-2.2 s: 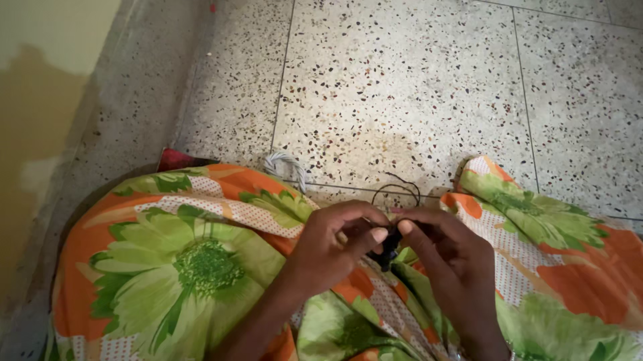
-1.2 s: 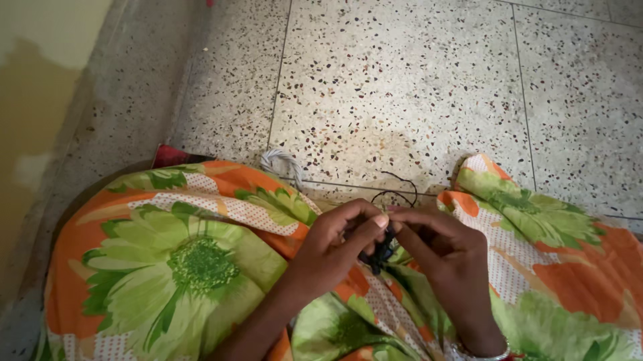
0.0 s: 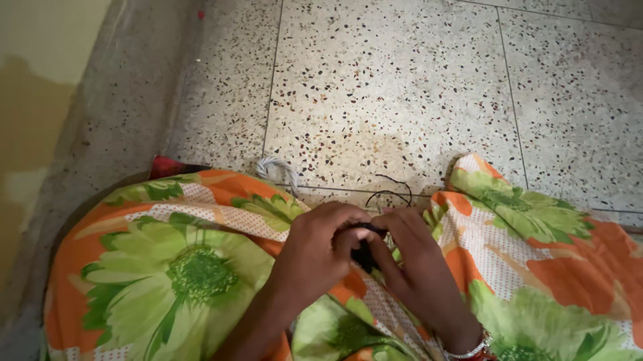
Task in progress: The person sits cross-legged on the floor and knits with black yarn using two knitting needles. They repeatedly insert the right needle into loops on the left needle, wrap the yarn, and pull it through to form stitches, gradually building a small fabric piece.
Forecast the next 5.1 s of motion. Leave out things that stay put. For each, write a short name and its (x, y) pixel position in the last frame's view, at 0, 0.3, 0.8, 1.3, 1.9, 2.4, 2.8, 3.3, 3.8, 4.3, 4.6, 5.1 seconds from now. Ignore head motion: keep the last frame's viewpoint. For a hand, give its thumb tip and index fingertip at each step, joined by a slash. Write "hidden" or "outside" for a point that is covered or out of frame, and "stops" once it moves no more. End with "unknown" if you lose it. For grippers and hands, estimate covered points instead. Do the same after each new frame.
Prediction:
black charger with tangled cord: (365, 249) (362, 248) (357, 249) (357, 252) (359, 249) (360, 241) (362, 229) (362, 231) (361, 225) (374, 237) (376, 237) (377, 244)
left hand: (360, 229)/(362, 220) (352, 236)/(364, 223) (345, 238)/(360, 226) (368, 246)/(361, 229) (360, 229)/(354, 228) (352, 228)/(353, 235) (352, 242)/(358, 241) (346, 254)/(359, 241) (355, 252)/(359, 246) (361, 241)/(370, 238) (363, 238)/(374, 231) (373, 236)/(369, 229)
right hand: (371, 243)/(373, 225) (369, 248)/(371, 235) (364, 245)/(375, 248) (363, 250)/(367, 242) (357, 268)/(369, 242) (367, 256)/(378, 231) (380, 246)/(379, 229) (383, 241)/(378, 223) (376, 248)/(379, 232) (390, 234)/(392, 218) (396, 229)/(396, 211) (391, 228)/(392, 212)

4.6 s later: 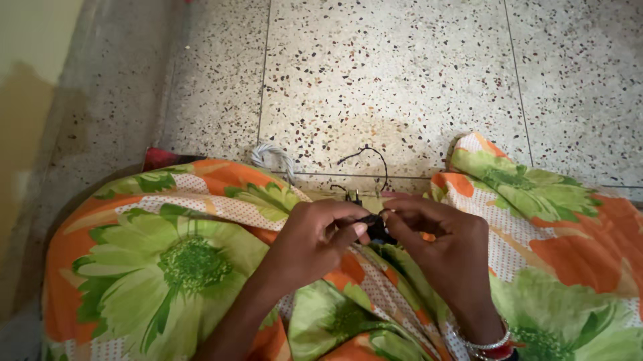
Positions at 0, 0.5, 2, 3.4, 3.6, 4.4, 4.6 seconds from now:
black charger with tangled cord: (374, 227) (375, 233) (326, 199) (379, 231) (379, 230) (377, 223) (373, 221)
left hand: (360, 228)/(371, 221) (370, 225)/(366, 219) (308, 189)/(307, 176) (365, 228)/(376, 219) (365, 230)/(375, 204) (363, 219)/(363, 203) (365, 220)/(364, 202)
right hand: (394, 218)/(393, 200) (388, 217)/(389, 201) (527, 300)/(515, 294) (389, 219)/(384, 210) (390, 220)/(382, 212) (374, 238)/(375, 209) (383, 229)/(387, 190)

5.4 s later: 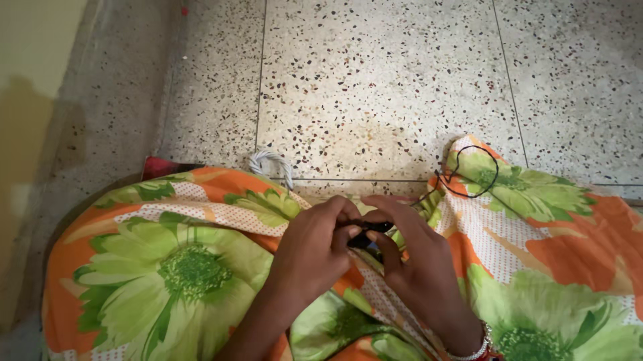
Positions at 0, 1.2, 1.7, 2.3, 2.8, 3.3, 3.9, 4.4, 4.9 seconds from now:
black charger with tangled cord: (365, 234) (374, 230) (374, 225) (372, 216) (368, 217) (363, 215) (362, 212) (363, 239) (376, 239)
left hand: (351, 226)/(352, 218) (365, 228)/(361, 225) (365, 225)/(367, 220) (360, 222)/(364, 215) (361, 219)/(362, 222) (359, 219)/(364, 223) (355, 212)/(360, 218) (357, 229)/(355, 241) (369, 235)/(365, 239)
right hand: (375, 237)/(370, 198) (387, 232)/(382, 212) (379, 224)/(392, 196) (384, 224)/(389, 200) (378, 227)/(384, 205) (374, 231)/(375, 211) (378, 236)/(372, 221) (382, 235)/(370, 216) (385, 229)/(377, 218)

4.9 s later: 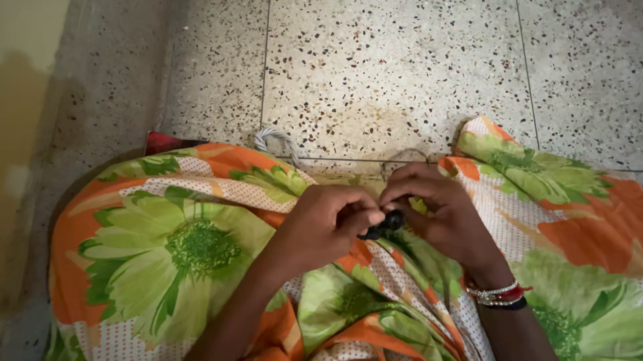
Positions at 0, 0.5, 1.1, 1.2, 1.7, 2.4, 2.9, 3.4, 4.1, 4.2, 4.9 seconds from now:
black charger with tangled cord: (385, 223) (371, 220) (374, 216) (370, 211) (365, 199) (334, 181) (321, 172) (343, 179) (367, 195) (370, 197) (381, 202)
left hand: (378, 218)/(373, 222) (368, 206)/(370, 210) (370, 203)/(368, 210) (367, 199)/(366, 207) (360, 190)/(361, 197) (319, 162)/(322, 164) (292, 149)/(297, 153) (330, 168)/(338, 171) (359, 187)/(365, 194) (362, 192)/(368, 202) (379, 204)/(375, 203)
right hand: (394, 214)/(386, 202) (395, 217)/(377, 197) (394, 193)/(377, 179) (397, 191)/(389, 172) (369, 217)/(378, 208) (434, 217)/(427, 245) (544, 227)/(500, 253) (569, 150)/(499, 147) (382, 206)/(392, 184) (385, 208)/(395, 182) (401, 198)/(408, 189)

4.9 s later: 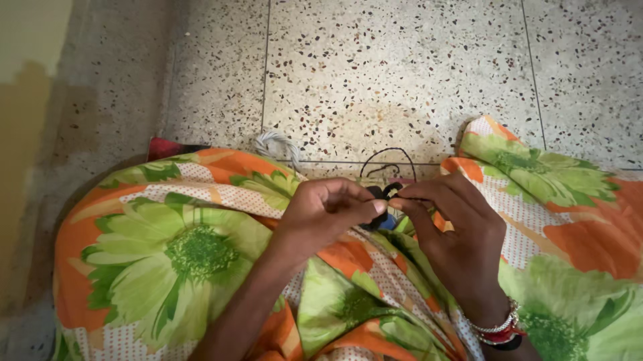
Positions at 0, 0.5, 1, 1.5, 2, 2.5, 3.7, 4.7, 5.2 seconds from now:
black charger with tangled cord: (380, 205) (367, 187) (372, 199) (381, 205) (386, 213) (383, 219) (367, 197) (368, 205) (376, 213)
left hand: (378, 207)/(375, 206) (358, 190)/(358, 188) (363, 193)/(364, 191) (370, 201)/(376, 196) (392, 213)/(390, 200) (377, 212)/(380, 207) (357, 188)/(363, 182) (359, 196)/(372, 186) (361, 201)/(373, 187)
right hand: (400, 201)/(407, 192) (384, 213)/(385, 196) (385, 213)/(388, 200) (403, 197)/(403, 185) (407, 196)/(408, 184) (401, 204)/(397, 197) (390, 203)/(392, 186) (384, 204)/(386, 176) (377, 223)/(381, 216)

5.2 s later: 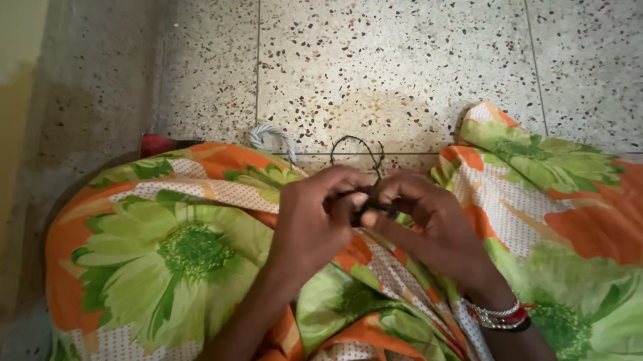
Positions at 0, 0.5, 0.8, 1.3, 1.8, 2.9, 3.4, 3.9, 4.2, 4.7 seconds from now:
left hand: (353, 194)/(366, 179) (365, 197)/(382, 177) (355, 224)/(381, 189) (348, 219)/(361, 194) (343, 224)/(356, 202) (358, 199)/(362, 203) (359, 195)/(363, 199) (359, 210)/(360, 209) (355, 203)/(363, 205) (354, 201)/(361, 199)
right hand: (370, 217)/(374, 208) (401, 200)/(398, 198) (396, 204)/(395, 198) (387, 206)/(388, 187) (380, 213)/(380, 187) (369, 203)/(382, 171) (372, 216)/(375, 195) (382, 214)/(373, 190) (384, 206)/(390, 190) (373, 211)/(378, 196)

